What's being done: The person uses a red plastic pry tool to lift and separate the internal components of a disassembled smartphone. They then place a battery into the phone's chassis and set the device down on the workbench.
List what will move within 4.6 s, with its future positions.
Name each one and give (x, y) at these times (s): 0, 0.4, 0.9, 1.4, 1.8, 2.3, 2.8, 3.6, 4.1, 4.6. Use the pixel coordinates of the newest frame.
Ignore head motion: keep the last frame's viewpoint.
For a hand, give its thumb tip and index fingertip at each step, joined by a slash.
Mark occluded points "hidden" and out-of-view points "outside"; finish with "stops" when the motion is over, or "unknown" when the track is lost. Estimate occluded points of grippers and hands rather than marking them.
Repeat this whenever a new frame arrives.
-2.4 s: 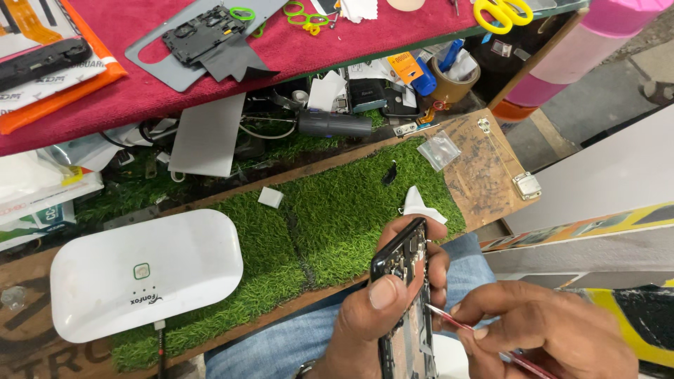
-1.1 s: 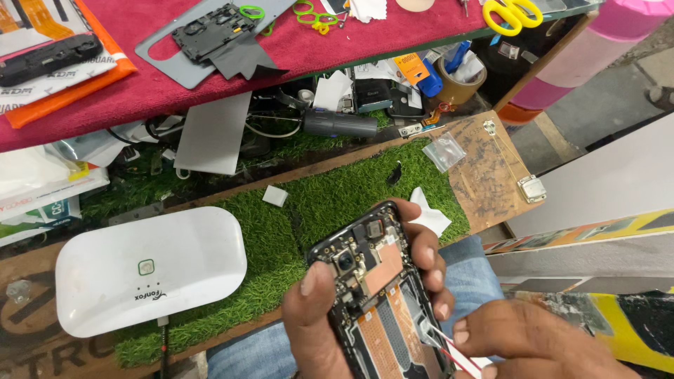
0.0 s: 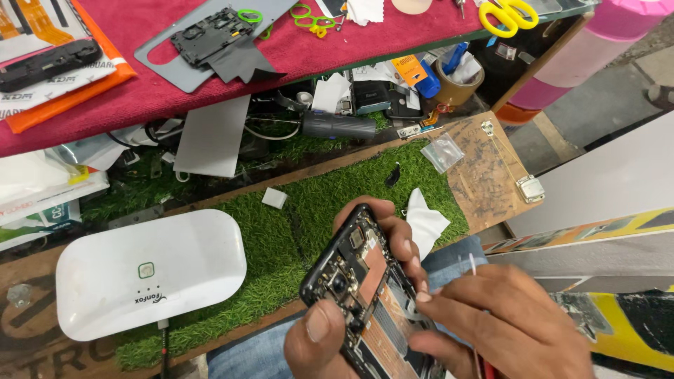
opened smartphone chassis: (374, 305) (390, 314) (362, 303) (376, 298) (369, 300) (376, 281) (336, 257) (321, 227) (314, 233) (338, 258)
red tweezers pry tool: (484, 353) (482, 333) (554, 315) (496, 352) (512, 330) (450, 357) (404, 218) hidden hidden hidden
yellow-edged phone battery: hidden hidden hidden hidden hidden hidden outside outside (382, 109) (446, 279)
left hand: (335, 284)/(381, 206) (389, 228)/(402, 220) (262, 280)/(365, 204) (281, 278)/(389, 203) (262, 273)/(379, 200) (332, 268)/(368, 184) (270, 221)/(306, 182) (249, 215)/(298, 173) (231, 215)/(291, 168) (255, 229)/(347, 165)
right hand: (427, 337)/(435, 302) (424, 296)/(433, 296) (450, 295)/(440, 289) (436, 314)/(452, 302) (449, 302)/(457, 301) (402, 352)/(402, 317) (394, 231)/(408, 241) outside outside (485, 248)/(449, 234)

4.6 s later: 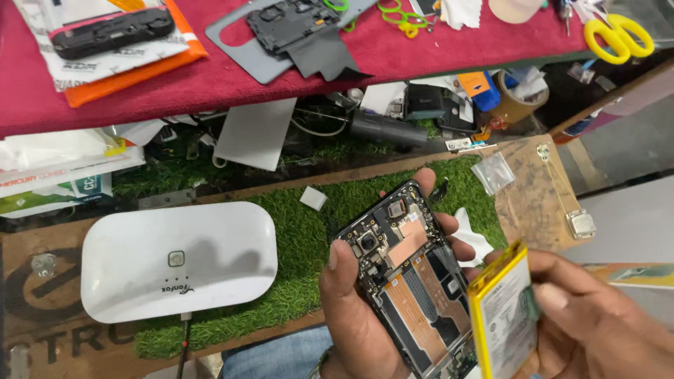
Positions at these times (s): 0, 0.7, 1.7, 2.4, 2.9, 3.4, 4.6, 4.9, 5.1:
opened smartphone chassis: (411, 284) (450, 307) (443, 313) (448, 313) (447, 313) (479, 284) (449, 277) (437, 271) (440, 275)
yellow-edged phone battery: (505, 314) (461, 335) (457, 339) (455, 340) (449, 338) (493, 318) (489, 308) (475, 302) (470, 307)
left hand: (328, 243)/(422, 181) (385, 274)/(462, 211) (377, 252)/(455, 209) (390, 263)/(461, 213) (381, 264)/(459, 220) (504, 291)/(492, 250) (471, 266)/(448, 230) (523, 294)/(434, 229) (503, 281)/(433, 228)
right hand: (553, 288)/(504, 262) (501, 336)/(489, 303) (487, 342)/(462, 309) (487, 341)/(479, 306) (474, 329)/(484, 307) (496, 313)/(480, 283) (528, 296)/(488, 279) (491, 301)/(474, 281) (483, 306)/(474, 280)

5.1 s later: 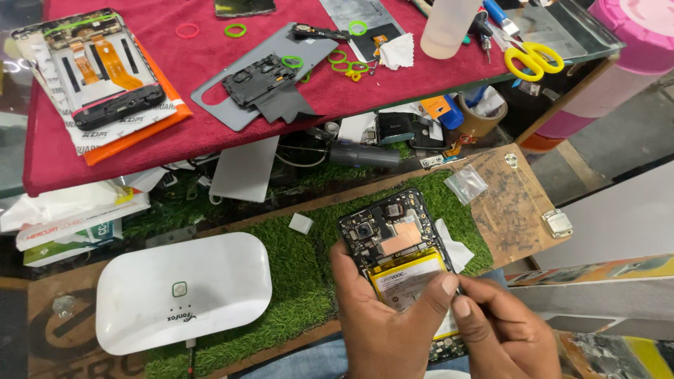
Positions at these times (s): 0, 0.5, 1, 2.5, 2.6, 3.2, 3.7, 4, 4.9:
opened smartphone chassis: (409, 276) (390, 276) (403, 237) (328, 266) (327, 266) (344, 268) (350, 274) (351, 277) (336, 270)
red tweezers pry tool: hidden hidden hidden (372, 236) (386, 214) (396, 208) stops
yellow-edged phone battery: (415, 295) (401, 295) (422, 248) (327, 268) (326, 274) (335, 271) (338, 276) (338, 279) (317, 267)
grey phone back cover: (265, 77) (265, 77) (265, 77) (265, 77) (265, 77) (265, 77) (258, 87) (279, 49) (338, 235)
black motherboard cover with flap: (259, 81) (259, 81) (259, 81) (259, 81) (259, 81) (259, 81) (258, 87) (279, 46) (329, 235)
small black speaker module: (320, 34) (320, 34) (320, 34) (320, 34) (320, 34) (320, 34) (333, 12) outside (361, 156)
green rubber band: (292, 62) (292, 62) (292, 62) (292, 62) (292, 62) (292, 62) (292, 66) (322, 31) (354, 225)
left hand: (448, 272)/(390, 232) (413, 258)/(374, 236) (383, 262)/(377, 216) (358, 284)/(301, 232) (354, 291)/(311, 238) (346, 302)/(343, 240) (346, 307)/(346, 251) (348, 311)/(351, 256) (278, 309)/(261, 242)
right hand: (456, 303)/(449, 280) (440, 312)/(439, 277) (447, 299)/(465, 240) (389, 262)/(393, 245) (399, 245)/(400, 229) (396, 153)/(377, 122) (331, 84)/(259, 43) (362, 59)/(321, 8) (375, 241)/(326, 193)

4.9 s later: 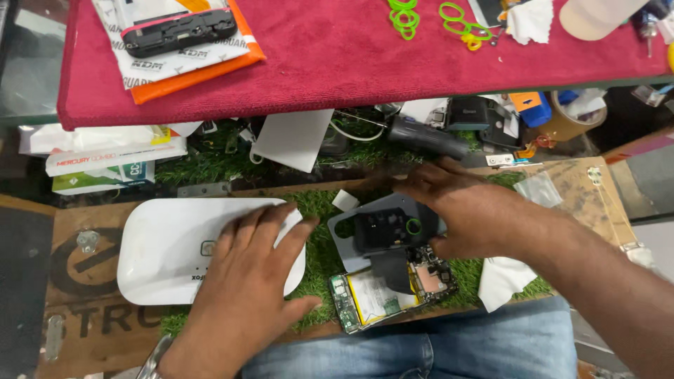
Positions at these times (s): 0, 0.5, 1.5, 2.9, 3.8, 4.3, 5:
grey phone back cover: (386, 228) (373, 230) (363, 222) stops
black motherboard cover with flap: (383, 231) (364, 232) (356, 213) (356, 213) (356, 213) (368, 235) (365, 233)
small black speaker module: (440, 140) (424, 208) stops
green rubber band: (414, 225) (393, 230) (384, 224) stops
white Fonfox box: (211, 251) (203, 257) (193, 261) (188, 247) stops
charging cable with white plug: hidden hidden (180, 330) outside hidden hidden hidden
left hand: (315, 303)/(308, 225) (299, 278)/(273, 195) (194, 315)/(186, 314) outside (183, 231)/(167, 218) (334, 263)/(328, 245) (332, 259)/(329, 243)
right hand: (434, 247)/(387, 181) (420, 243)/(393, 180) (303, 301)/(273, 255) (14, 226)/outside (262, 286)/(235, 254) (561, 263)/(572, 249) outside

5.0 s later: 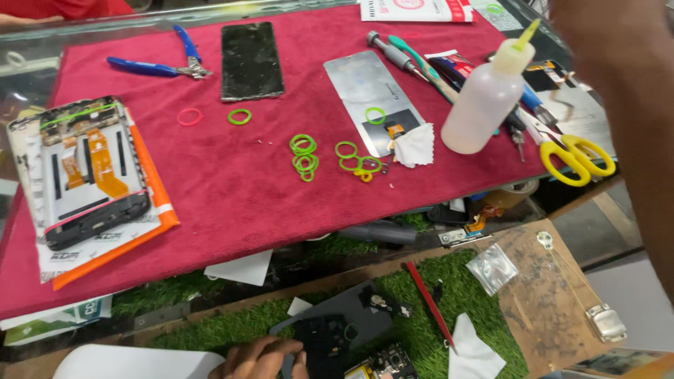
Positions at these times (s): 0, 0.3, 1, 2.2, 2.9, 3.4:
black motherboard cover with flap: (321, 337) (298, 340) (292, 326) (290, 354) (295, 356) (290, 358)
small black speaker module: (386, 304) (386, 304) (386, 304) (394, 290) (384, 302) (384, 302)
grey precision screwdriver: (394, 54) (355, 53) hidden (421, 291) (358, 297) (321, 317)
left hand: (301, 359)/(295, 342) (299, 359)/(290, 328) (302, 360)/(293, 302) (270, 356)/(280, 337) (271, 350)/(284, 340) (267, 350)/(281, 337)
right hand: (490, 22)/(491, 20) (417, 94)/(417, 82) (357, 289)/(351, 273) (400, 307)/(408, 279) (328, 337)/(322, 334) (302, 336)/(302, 353)

